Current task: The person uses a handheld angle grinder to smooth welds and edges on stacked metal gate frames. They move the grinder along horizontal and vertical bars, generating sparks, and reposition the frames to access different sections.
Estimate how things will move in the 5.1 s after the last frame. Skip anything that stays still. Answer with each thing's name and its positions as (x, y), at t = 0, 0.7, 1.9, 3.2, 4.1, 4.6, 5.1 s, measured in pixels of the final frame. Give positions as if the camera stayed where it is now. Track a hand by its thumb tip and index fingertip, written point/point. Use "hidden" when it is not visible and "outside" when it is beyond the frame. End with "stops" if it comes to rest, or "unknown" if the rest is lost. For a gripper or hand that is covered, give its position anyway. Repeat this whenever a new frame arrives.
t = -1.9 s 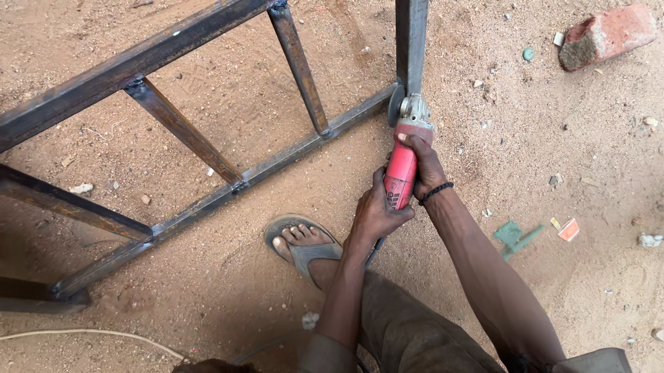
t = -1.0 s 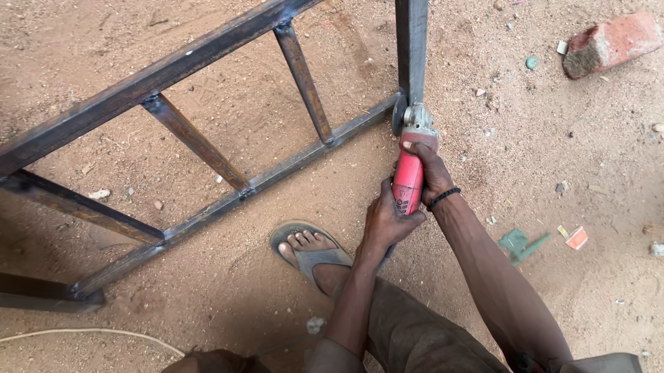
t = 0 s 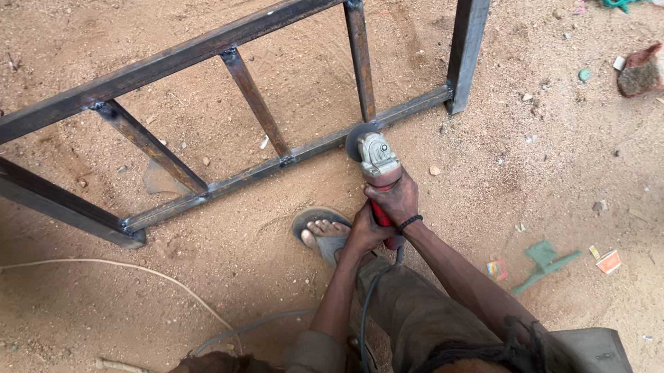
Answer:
red angle grinder: (383, 181) (388, 179) (388, 178) (387, 183) (395, 179) (375, 169) (376, 151)
left hand: (402, 233)/(388, 201) (398, 230)/(383, 193) (399, 230)/(387, 200) (398, 234)/(382, 198) (399, 232)/(385, 203) (349, 195)/(373, 198) (358, 171)/(370, 185)
right hand: (369, 192)/(388, 173) (368, 185)/(387, 170) (372, 184)/(391, 170) (369, 189)/(390, 176) (380, 182)/(394, 175) (355, 171)/(361, 161) (344, 155)/(356, 146)

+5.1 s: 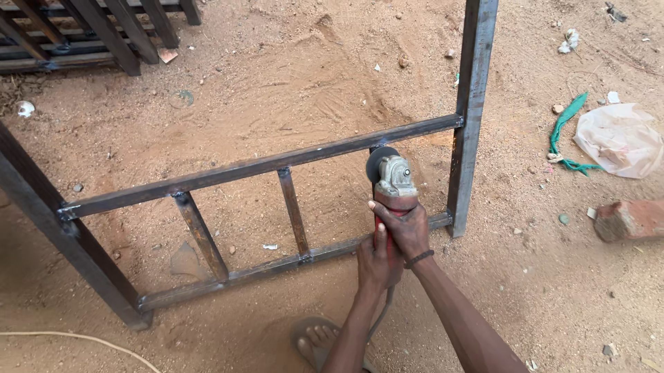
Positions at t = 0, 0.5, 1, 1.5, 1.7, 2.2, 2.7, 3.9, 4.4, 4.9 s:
red angle grinder: (393, 208) (379, 205) (387, 205) (386, 205) (383, 208) (387, 208) (387, 206) (323, 183) stops
left hand: (379, 224)/(389, 242) (367, 222)/(383, 239) (373, 223)/(386, 240) (373, 223)/(384, 238) (371, 222)/(384, 239) (375, 226)/(385, 243) (375, 223)/(384, 238) (307, 205)/(337, 203) (309, 206)/(338, 209) (314, 207)/(343, 211)
right hand: (368, 206)/(377, 204) (357, 208)/(379, 198) (362, 205)/(378, 202) (363, 204)/(379, 202) (358, 207)/(375, 201) (363, 209)/(376, 208) (363, 208)/(376, 210) (297, 187)/(324, 171) (295, 188)/(320, 177) (303, 191)/(324, 180)

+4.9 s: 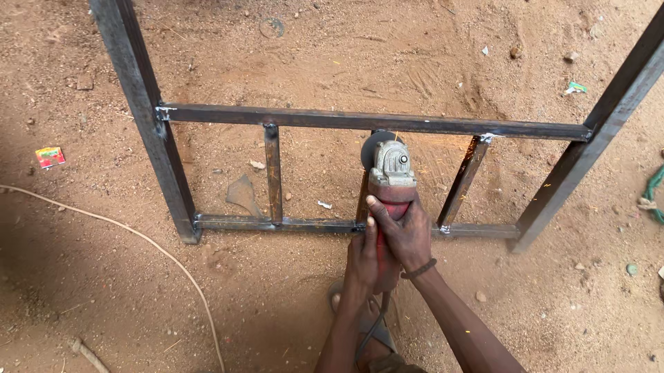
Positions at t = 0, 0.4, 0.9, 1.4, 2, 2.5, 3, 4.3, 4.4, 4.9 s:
red angle grinder: (391, 200) (380, 198) (385, 185) (357, 195) (365, 198) (364, 204) (369, 212) stops
left hand: (371, 222)/(393, 233) (358, 218)/(386, 225) (365, 210)/(392, 217) (358, 225)/(372, 232) (379, 219)/(383, 211) (375, 223)/(382, 212) (379, 230)/(386, 218) (383, 225)/(390, 216) (384, 226)/(391, 217) (384, 231)/(391, 220)
right hand: (371, 206)/(392, 196) (358, 202)/(387, 191) (365, 190)/(389, 181) (334, 202)/(356, 180) (355, 218)/(377, 199) (351, 221)/(375, 199) (356, 226)/(380, 206) (360, 225)/(381, 206) (361, 228)/(382, 209) (362, 229)/(380, 212)

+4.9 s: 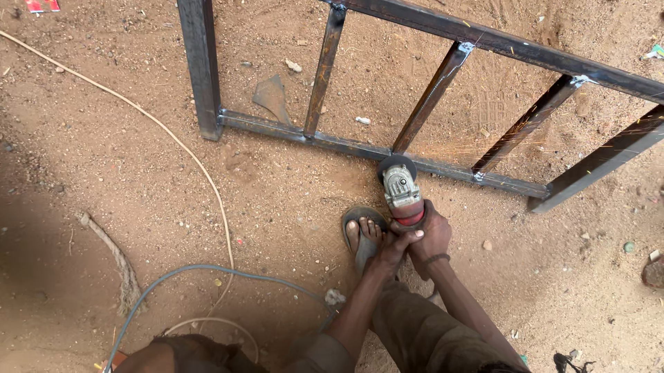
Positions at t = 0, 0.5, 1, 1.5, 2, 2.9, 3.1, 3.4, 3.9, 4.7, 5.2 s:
red angle grinder: (407, 209) (409, 211) (415, 213) (420, 196) (419, 189) (381, 162) (385, 164) (388, 163) (388, 161) (384, 155) (385, 155)
left hand: (419, 238)/(423, 218) (413, 235)/(413, 222) (416, 239)/(417, 225) (435, 227)/(432, 200) (437, 221)/(438, 193) (395, 189)/(380, 170) (400, 187)/(390, 165) (401, 183)/(399, 169) (397, 181)/(395, 166) (395, 180)/(383, 162) (399, 177)/(396, 169)
right hand: (394, 222)/(416, 209) (395, 220)/(421, 209) (404, 222)/(430, 213) (406, 210)/(431, 190) (406, 206)/(430, 188) (376, 179)/(401, 160) (378, 179)/(403, 160) (379, 177)/(404, 163) (376, 178)/(404, 162) (375, 173)/(404, 156) (376, 170)/(400, 157)

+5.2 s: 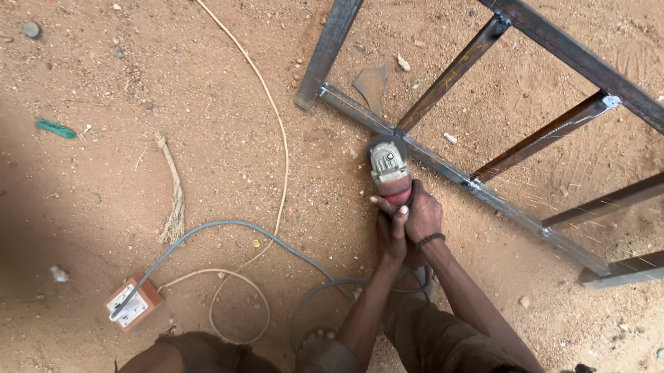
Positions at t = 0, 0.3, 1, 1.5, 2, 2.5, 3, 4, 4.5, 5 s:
red angle grinder: (393, 185) (399, 188) (397, 188) (401, 187) (394, 183) (392, 172) (430, 92) (427, 38) (444, 64) (415, 52)
left hand: (403, 213)/(401, 201) (407, 211)/(396, 198) (402, 215)/(398, 207) (404, 213)/(401, 200) (399, 207)/(388, 195) (400, 195)/(390, 187) (441, 126)/(427, 113) (431, 74)/(437, 56) (441, 94)/(436, 75) (417, 89)/(434, 75)
right hand: (382, 199)/(408, 190) (394, 198)/(412, 189) (391, 199)/(409, 190) (386, 199)/(411, 187) (384, 196)/(403, 183) (391, 185)/(405, 176) (416, 107)/(441, 89) (399, 63)/(448, 44) (413, 81)/(458, 63) (391, 76)/(440, 56)

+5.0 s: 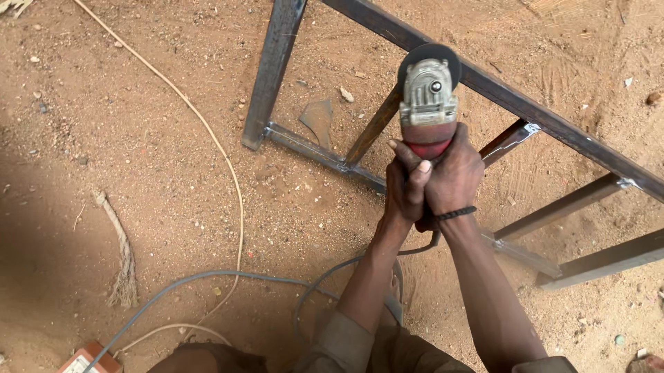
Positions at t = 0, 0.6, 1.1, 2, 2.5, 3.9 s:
red angle grinder: (428, 133) (443, 136) (454, 151) (447, 144) (452, 154) (458, 184)
left hand: (429, 167)/(440, 155) (438, 172)/(442, 156) (443, 178)/(437, 164) (438, 179)/(444, 169) (440, 183)/(444, 176) (445, 211)/(451, 204)
right hand: (403, 147)/(447, 139) (419, 143)/(460, 138) (413, 155)/(463, 152) (423, 158)/(463, 156) (426, 163)/(465, 166) (426, 185)/(465, 197)

